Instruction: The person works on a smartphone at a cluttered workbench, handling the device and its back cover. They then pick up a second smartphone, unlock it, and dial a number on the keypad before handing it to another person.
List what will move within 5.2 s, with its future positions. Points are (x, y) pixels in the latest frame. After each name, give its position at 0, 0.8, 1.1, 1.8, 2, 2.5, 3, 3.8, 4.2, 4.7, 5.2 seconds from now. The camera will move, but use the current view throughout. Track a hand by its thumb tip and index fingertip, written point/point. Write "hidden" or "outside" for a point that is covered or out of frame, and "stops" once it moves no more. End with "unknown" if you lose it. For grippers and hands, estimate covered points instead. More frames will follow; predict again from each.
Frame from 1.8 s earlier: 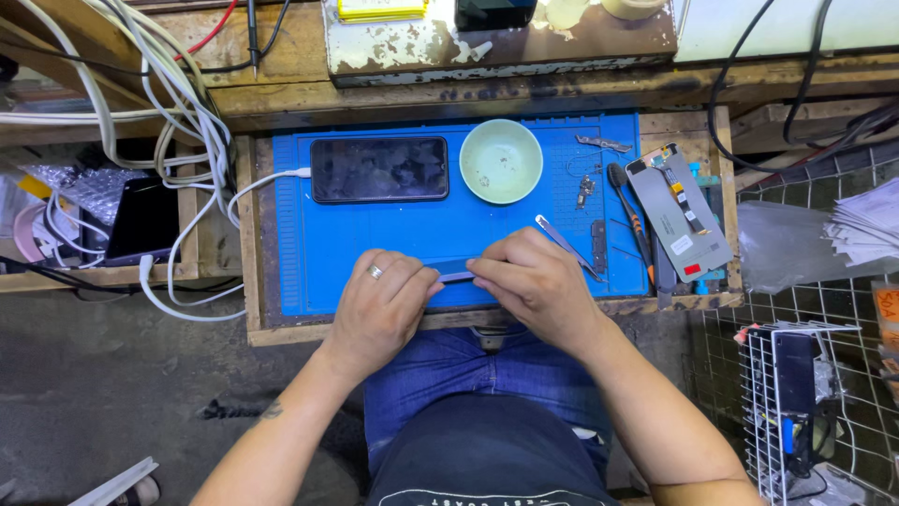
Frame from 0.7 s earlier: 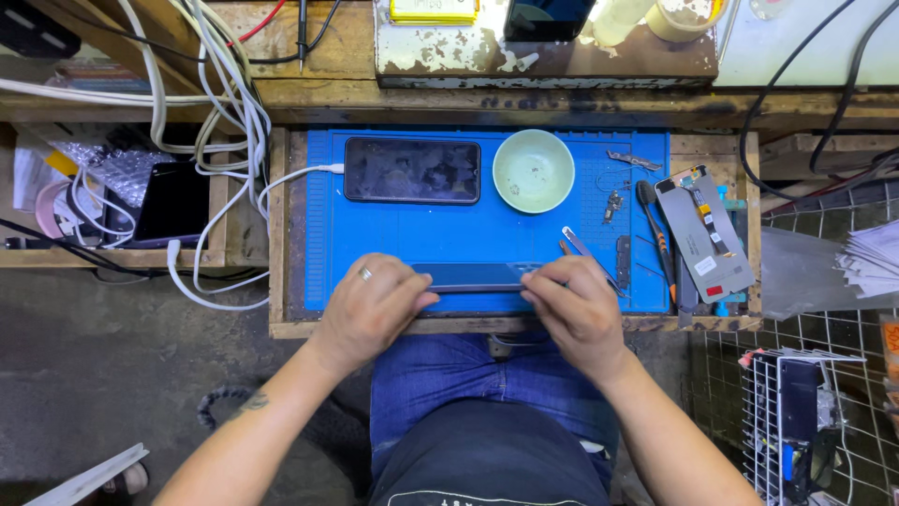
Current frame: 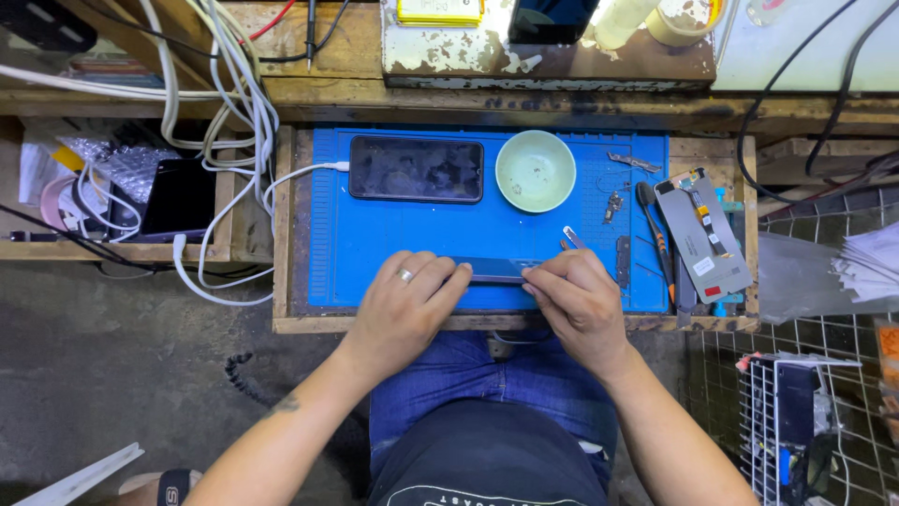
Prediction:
silver smartphone body without screen: (480, 271) (476, 273) (482, 275) (490, 293) (489, 310) (480, 314) (471, 315) (465, 314) (486, 323) (478, 319) (476, 321)
left hand: (451, 298)/(462, 269) (451, 291)/(464, 265) (449, 315)/(445, 282) (469, 315)/(468, 282) (471, 323)/(464, 307) (453, 333)/(444, 315) (457, 337)/(441, 323) (434, 330)/(425, 317) (461, 347)/(453, 324) (464, 341)/(454, 330) (470, 345)/(460, 335)
right hand: (527, 286)/(526, 271) (488, 286)/(486, 269) (498, 321)/(499, 299) (517, 308)/(517, 284) (515, 321)/(515, 304) (516, 331)/(516, 312) (483, 337)/(493, 318) (486, 334)/(496, 317) (517, 332)/(516, 305) (470, 347)/(471, 322) (469, 351)/(469, 329)

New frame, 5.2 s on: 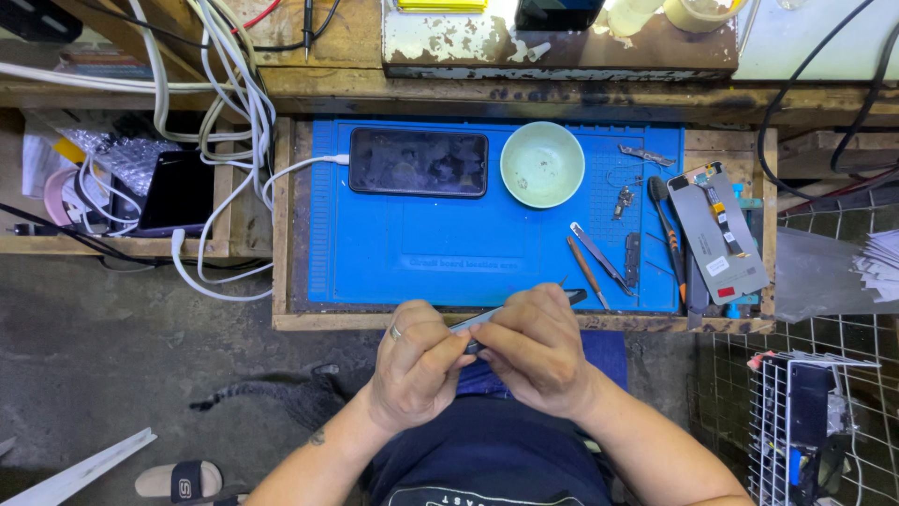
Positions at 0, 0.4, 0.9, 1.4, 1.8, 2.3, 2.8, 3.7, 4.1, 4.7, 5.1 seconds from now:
silver smartphone body without screen: (485, 322) (488, 320) (518, 314) (523, 309) (520, 312) (521, 323) (474, 296) (435, 250) (449, 251) (439, 248) (443, 247)
left hand: (478, 347)/(469, 338) (483, 347)/(474, 340) (512, 366)/(499, 341) (524, 361)/(512, 333) (532, 357)/(512, 334) (456, 345)/(453, 291) (456, 316)/(457, 279) (425, 288)/(433, 257) (459, 293)/(456, 250) (396, 258)/(352, 216) (443, 278)/(411, 210)
right hand: (477, 353)/(477, 331) (485, 352)/(484, 333) (546, 342)/(548, 311) (564, 345)/(576, 273) (554, 349)/(555, 323) (535, 380)/(549, 351) (520, 340)/(551, 278) (547, 292)/(554, 271) (563, 284)/(558, 250) (481, 274)/(502, 226) (484, 275)/(505, 231)

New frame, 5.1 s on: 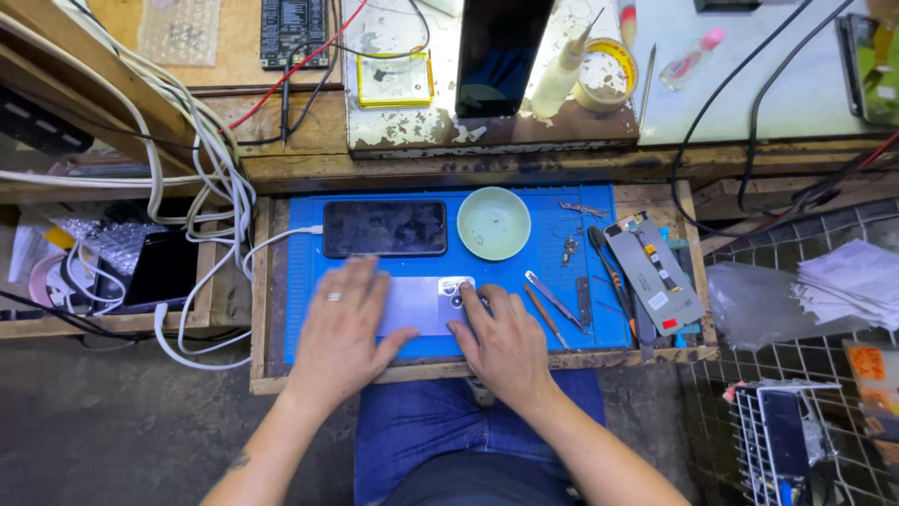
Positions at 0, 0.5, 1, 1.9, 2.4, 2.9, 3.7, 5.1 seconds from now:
silver smartphone body without screen: (413, 305) (380, 256) outside (300, 16) stops
gray-backed phone display panel: (653, 273) (653, 273) (653, 273) (653, 273) (659, 264) (668, 265) (675, 259) (888, 87)
metal tweezers: (555, 301) (555, 301) (555, 301) (555, 301) (555, 301) (572, 287) stops
orange-handled craft knife: (545, 316) (545, 316) (545, 316) (545, 316) (545, 316) (596, 296) (563, 292) (563, 292)
left hand: (413, 332)/(381, 274) (381, 294)/(346, 258) (331, 1)/outside outside (532, 328)/(521, 314) (573, 307)/(577, 274) (551, 337)/(553, 301) (528, 335)/(527, 304)
right hand: (450, 327)/(465, 286) (468, 318)/(481, 280) (476, 316)/(485, 287) (501, 309)/(486, 283) (707, 271)/(698, 250) (608, 280)/(608, 254) (677, 308)/(709, 271) (882, 129)/(850, 120)

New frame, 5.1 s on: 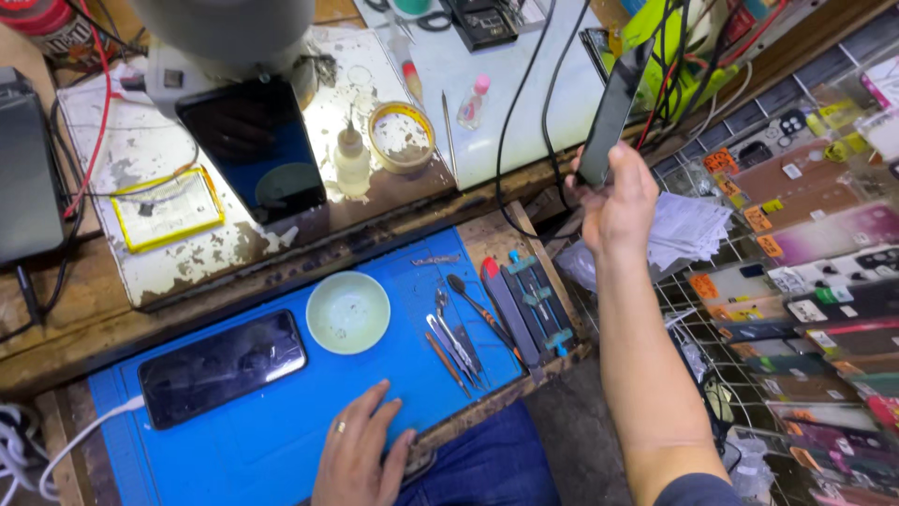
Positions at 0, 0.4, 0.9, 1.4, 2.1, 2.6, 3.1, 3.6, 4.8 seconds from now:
gray-backed phone display panel: (612, 115) outside (605, 37) (613, 61) (605, 89) (605, 89) hidden hidden hidden
black smartphone with smudged screen: (223, 368) (223, 368) (223, 368) (223, 368) (233, 360) (247, 381) (223, 405) stops
left hand: (406, 436)/(394, 403) (409, 430)/(395, 397) (410, 425)/(393, 393) (410, 426)/(393, 392) (234, 414)/(201, 353) (252, 435)/(209, 368) outside outside outside
right hand: (622, 149)/(600, 143) (615, 16)/(611, 16) (609, 74)/(622, 63) (607, 93)/(621, 76) (476, 309)/(475, 283) (460, 389)/(455, 372) (408, 423)/(400, 409) (406, 424)/(400, 410) outside

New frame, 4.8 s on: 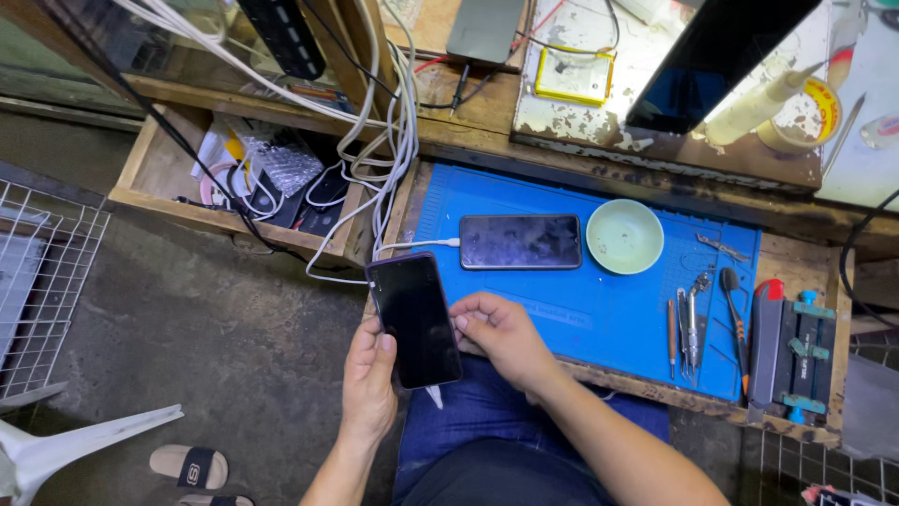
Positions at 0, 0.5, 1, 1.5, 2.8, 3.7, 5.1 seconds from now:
dark smartphone with purple edge: (414, 320) (428, 317) (432, 307) (433, 308) (436, 312) stops
left hand: (388, 336)/(397, 313) (393, 324)/(405, 308) (381, 318)/(412, 303) (371, 323)/(407, 299) (380, 323)/(410, 302) (389, 322)/(421, 298) (384, 323)/(418, 299)
right hand: (460, 322)/(448, 317) (468, 316)/(462, 315) (473, 309)/(460, 303) (467, 324)/(455, 306) (468, 327)/(455, 309) (472, 273)/(464, 252) (478, 266)/(464, 251)

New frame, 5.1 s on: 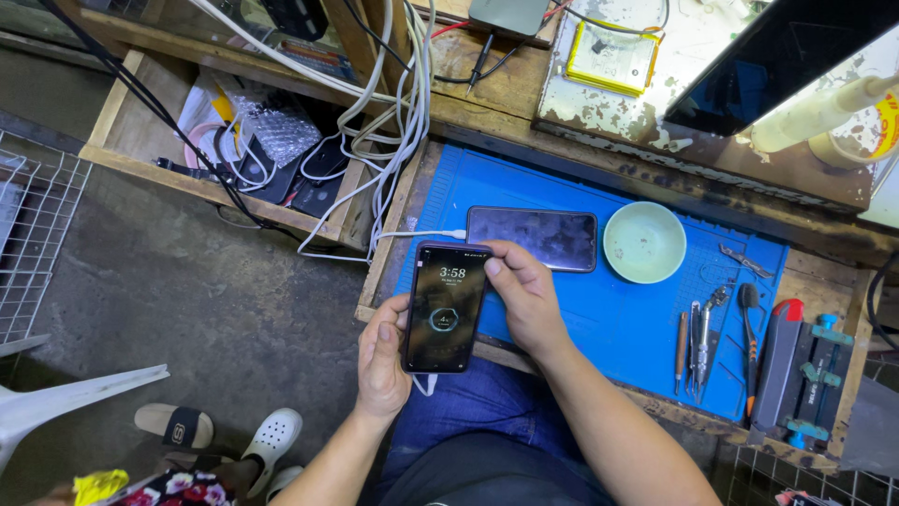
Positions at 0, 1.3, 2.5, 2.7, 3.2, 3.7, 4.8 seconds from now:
left hand: (383, 324)/(421, 296) (367, 320)/(405, 291) (382, 324)/(419, 293) (375, 318)/(415, 290) stops
right hand: (488, 265)/(473, 247) (449, 320)/(464, 230) (482, 264)/(468, 255) (470, 293)/(472, 246) (445, 372)/(486, 268) (451, 347)/(502, 262) (440, 387)/(418, 359)

